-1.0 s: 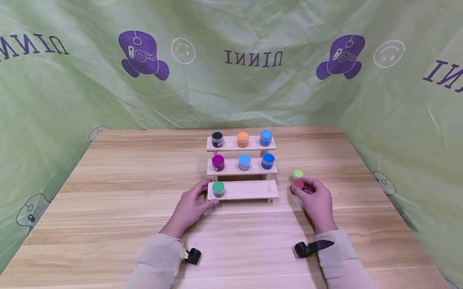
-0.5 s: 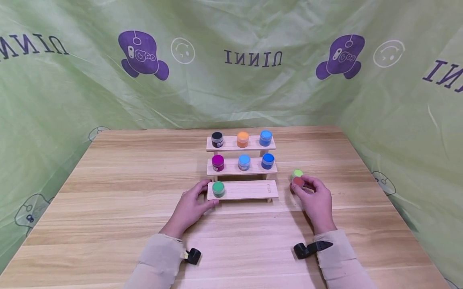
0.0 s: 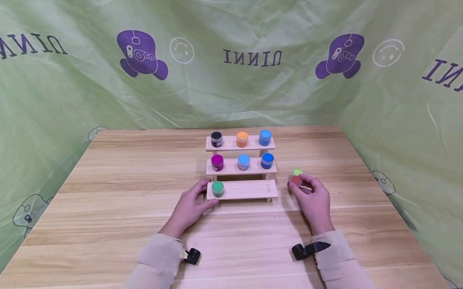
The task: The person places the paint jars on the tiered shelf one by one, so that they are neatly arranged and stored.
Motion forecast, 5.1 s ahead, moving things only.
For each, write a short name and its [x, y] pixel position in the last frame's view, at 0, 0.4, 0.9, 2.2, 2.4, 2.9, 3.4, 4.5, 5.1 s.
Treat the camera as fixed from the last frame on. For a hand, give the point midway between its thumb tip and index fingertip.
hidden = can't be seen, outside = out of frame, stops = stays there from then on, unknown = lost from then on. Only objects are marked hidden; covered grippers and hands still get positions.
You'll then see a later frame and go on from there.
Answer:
red-brown paint jar: [295, 182] [292, 182] [285, 182] [260, 185] [256, 186] [251, 185] [247, 185] stops
right hand: [295, 180] [292, 180] [285, 182] [259, 185] [256, 185] [249, 184] [246, 185] [246, 186] [252, 187]

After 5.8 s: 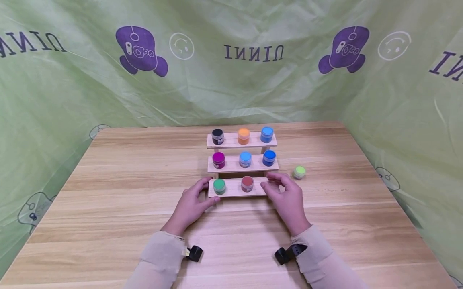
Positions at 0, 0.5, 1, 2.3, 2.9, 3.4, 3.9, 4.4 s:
right hand: [265, 180] [275, 174] [281, 173] [300, 167] stops

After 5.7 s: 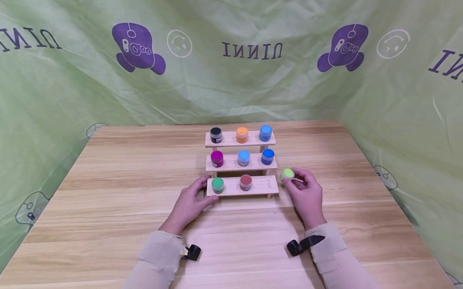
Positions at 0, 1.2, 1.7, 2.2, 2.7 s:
lime green paint jar: [287, 175] [274, 180] stops
right hand: [288, 175] [274, 181] stops

